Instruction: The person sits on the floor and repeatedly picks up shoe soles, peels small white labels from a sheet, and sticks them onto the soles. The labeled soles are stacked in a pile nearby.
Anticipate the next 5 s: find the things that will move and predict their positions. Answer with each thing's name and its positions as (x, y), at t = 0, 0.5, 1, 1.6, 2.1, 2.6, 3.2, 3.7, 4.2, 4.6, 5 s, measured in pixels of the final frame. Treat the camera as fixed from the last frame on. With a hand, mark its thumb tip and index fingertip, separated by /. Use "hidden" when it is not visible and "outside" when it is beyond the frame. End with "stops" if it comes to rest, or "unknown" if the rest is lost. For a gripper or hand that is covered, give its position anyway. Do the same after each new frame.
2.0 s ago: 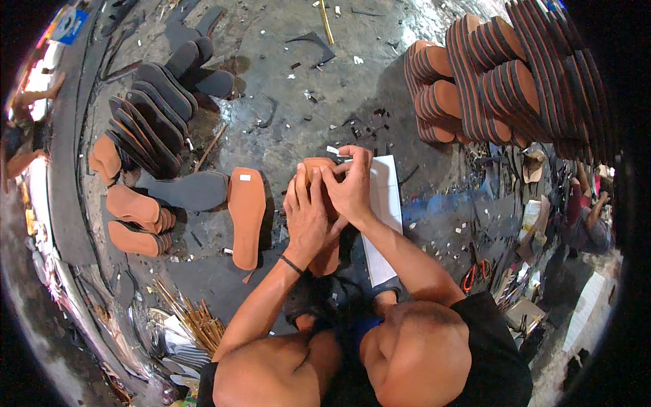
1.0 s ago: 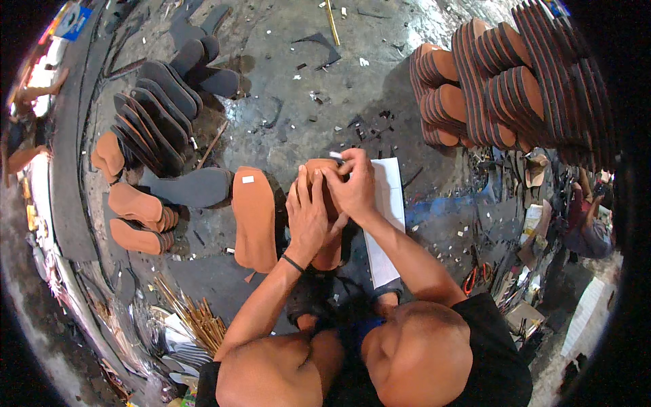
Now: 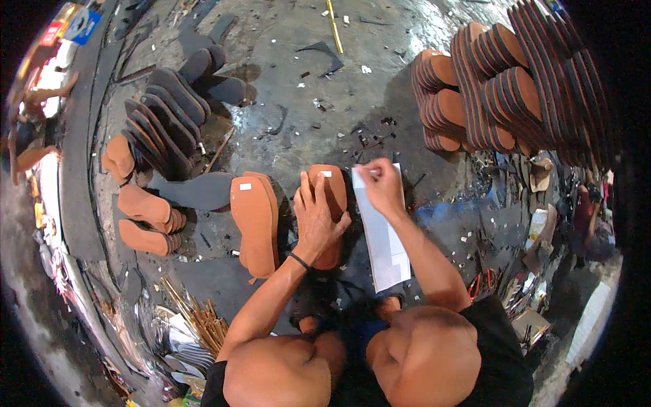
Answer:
white label sheet: (384, 232) (385, 219) (323, 210) (333, 220) (343, 223) (387, 230) (389, 197) stops
brown shoe sole: (327, 216) (254, 225) (254, 225) (254, 225) (254, 225) (254, 225) (254, 225) (254, 225) hidden hidden hidden
brown shoe sole: hidden (329, 219) (329, 219) (329, 219) (329, 219) (329, 219) (329, 219) (322, 216) (256, 214) (291, 176) (287, 191)
left hand: (345, 216)/(318, 175) (352, 256)/(327, 210) (332, 246)/(332, 237) (323, 244)/(332, 249) (327, 246)/(337, 251) (368, 240)/(374, 257) (318, 204)/(318, 179) (327, 212)/(295, 183) (244, 212)/(267, 206) (273, 203)/(251, 175) (244, 222)/(209, 179)
right hand: (356, 171)/(367, 169) (388, 191)/(393, 179) (341, 233)/(338, 224) (342, 249)/(345, 244) (344, 252)/(335, 234) (376, 233)/(382, 207) (325, 172)/(339, 159) (363, 174)/(376, 160) (259, 229)/(291, 185) (306, 207)/(321, 156) (305, 218)/(313, 167)

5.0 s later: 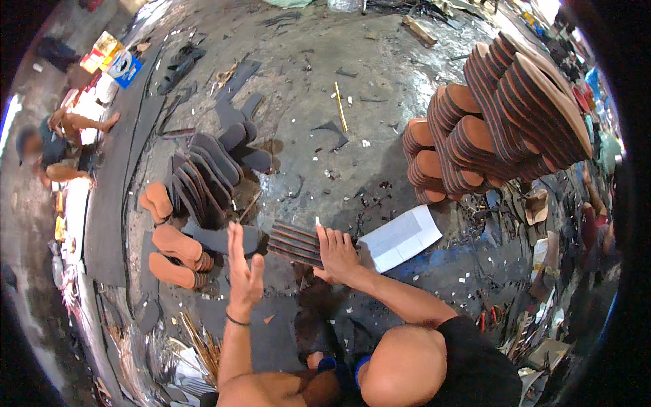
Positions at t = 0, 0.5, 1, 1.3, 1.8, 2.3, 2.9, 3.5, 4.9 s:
white label sheet: (401, 238) (401, 238) (401, 238) (401, 238) (401, 238) (395, 243) (404, 237) (404, 237) (364, 227)
brown shoe sole: (300, 244) (355, 141) (371, 136) (364, 139) stops
brown shoe sole: (172, 271) (172, 271) (172, 271) (172, 271) (170, 274) (173, 271) (335, 277) (342, 284) (286, 272)
left hand: (265, 258)/(240, 226) (295, 294)/(282, 274) (301, 285)/(286, 265) (245, 273)/(227, 264) (166, 272)/(174, 274) (168, 269)/(175, 270) (329, 274)/(329, 272) (360, 282)/(336, 247) (309, 254)/(289, 229)
right hand: (315, 269)/(322, 225) (354, 143)/(371, 152) (371, 137)/(397, 122) (330, 207)/(338, 173) (355, 260)/(357, 235) (370, 263)/(376, 239) (376, 220)/(369, 227) (345, 245)/(347, 246) (384, 223)/(382, 216)

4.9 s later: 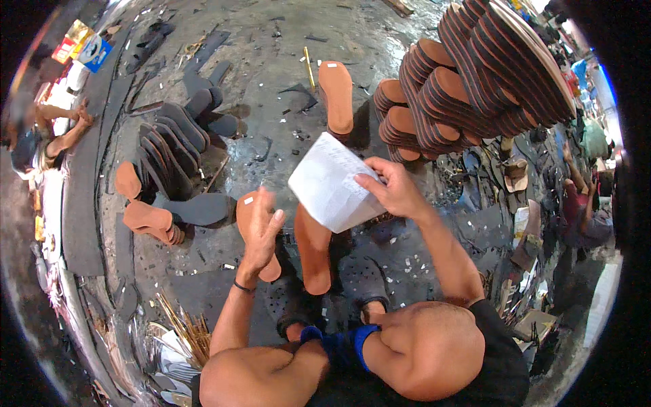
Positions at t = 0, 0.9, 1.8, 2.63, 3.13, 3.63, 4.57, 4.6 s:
white label sheet: (338, 183) (303, 219) (309, 238) (299, 224) (313, 224) (406, 247) stops
brown shoe sole: (314, 249) (314, 249) (314, 249) (314, 249) (314, 249) (314, 249) (257, 247) (259, 244)
left hand: (281, 215)/(260, 190) (300, 233)/(301, 231) (299, 230)/(309, 235) (299, 231)/(303, 228) (310, 227)/(317, 225) (330, 241)/(318, 219) (287, 234)/(258, 206) (287, 235)/(260, 205)
right hand: (358, 178)/(357, 172) (309, 216)/(305, 207) (310, 231)/(300, 211) (315, 234)/(298, 211) (321, 233)/(306, 206) (324, 198)/(336, 181) (333, 200)/(344, 189) (331, 200)/(342, 188)

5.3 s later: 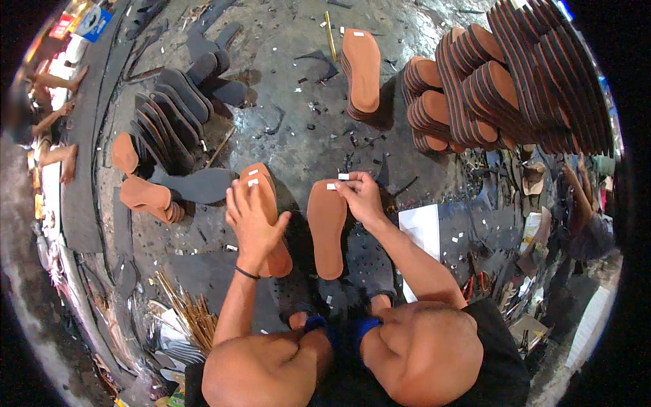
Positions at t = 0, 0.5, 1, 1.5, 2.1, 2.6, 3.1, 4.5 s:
brown shoe sole: (327, 228) (327, 228) (309, 227) (324, 221) (276, 220) (261, 214) (261, 214) hidden
brown shoe sole: hidden hidden hidden hidden (329, 214) (329, 214) (332, 214) (282, 183)
left hand: (283, 215)/(255, 181) (344, 229)/(323, 188) (324, 225)/(302, 187) (336, 220)/(306, 193) (291, 212)/(258, 184) (324, 207)/(317, 179) (343, 211)/(330, 172) (255, 200)/(217, 174)
right hand: (336, 182)/(347, 176) (335, 187)/(348, 175) (359, 174)/(353, 184) (359, 179)/(353, 183) (340, 176)/(347, 164) (333, 167)/(335, 172) (350, 165)/(362, 164) (310, 214)/(314, 164)

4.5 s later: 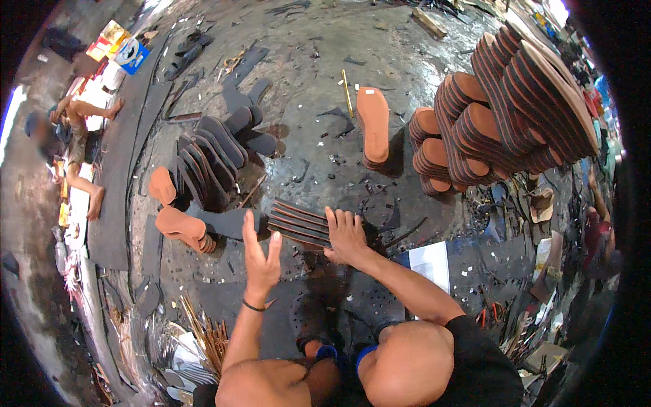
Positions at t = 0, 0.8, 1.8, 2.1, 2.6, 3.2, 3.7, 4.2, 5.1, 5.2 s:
white label sheet: (430, 267) (430, 267) (430, 267) (430, 267) (430, 267) (430, 267) (430, 267) (430, 267) (336, 223) (332, 230)
brown shoe sole: (303, 225) (344, 131) stops
brown shoe sole: hidden hidden (219, 146) (219, 146) (209, 150) (318, 207) (311, 220) (322, 229) (334, 291) (334, 291)
left hand: (280, 236)/(248, 213) (338, 134)/(339, 142) (214, 222)/(193, 216) (224, 183)/(187, 182) (200, 176)/(174, 177) (271, 213)/(247, 192) (306, 235)/(288, 196) (319, 233)/(294, 228) (353, 258)/(345, 235) (336, 258)/(334, 244)
right hand: (327, 254)/(332, 210) (367, 258)/(371, 243) (281, 203)/(278, 178) (237, 187)/(255, 128) (218, 183)/(235, 143) (344, 231)/(345, 184) (323, 250)/(329, 210) (329, 294)/(334, 258) (344, 230)/(346, 223) (353, 225)/(355, 219)

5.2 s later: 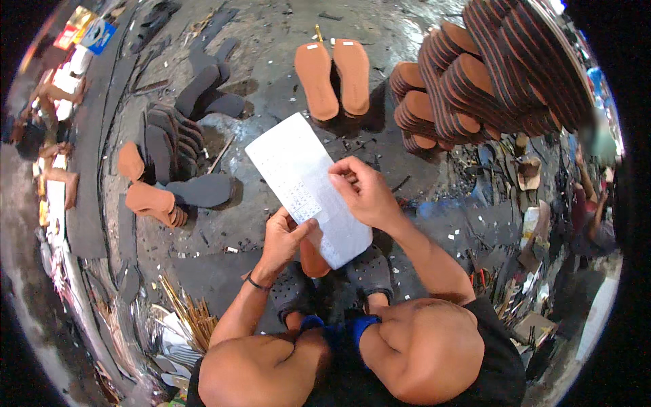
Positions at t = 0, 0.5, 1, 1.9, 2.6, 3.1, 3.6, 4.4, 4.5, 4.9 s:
white label sheet: (307, 189) (310, 224) (310, 222) (316, 218) (442, 208) stops
brown shoe sole: (313, 259) (313, 259) (313, 259) (313, 259) (313, 259) (297, 216) (264, 186) (264, 186) (264, 186) hidden
brown shoe sole: hidden hidden hidden hidden hidden hidden hidden (317, 223) (314, 221) (257, 215)
left hand: (314, 221)/(311, 205) (306, 230)/(310, 225) (294, 216)/(305, 231) (311, 223)/(319, 221) (333, 216)/(308, 178) (311, 208)/(275, 175) (336, 220)/(316, 182) (333, 218)/(309, 183) (327, 216)/(301, 182) (312, 216)/(291, 178)
right hand: (331, 183)/(333, 176) (316, 219)/(313, 211) (313, 222)/(302, 203) (327, 227)/(306, 206) (322, 173)/(334, 154) (337, 171)/(350, 162) (332, 179)/(351, 162) (325, 180)/(341, 170) (338, 171)/(343, 174) (323, 184)/(328, 189)

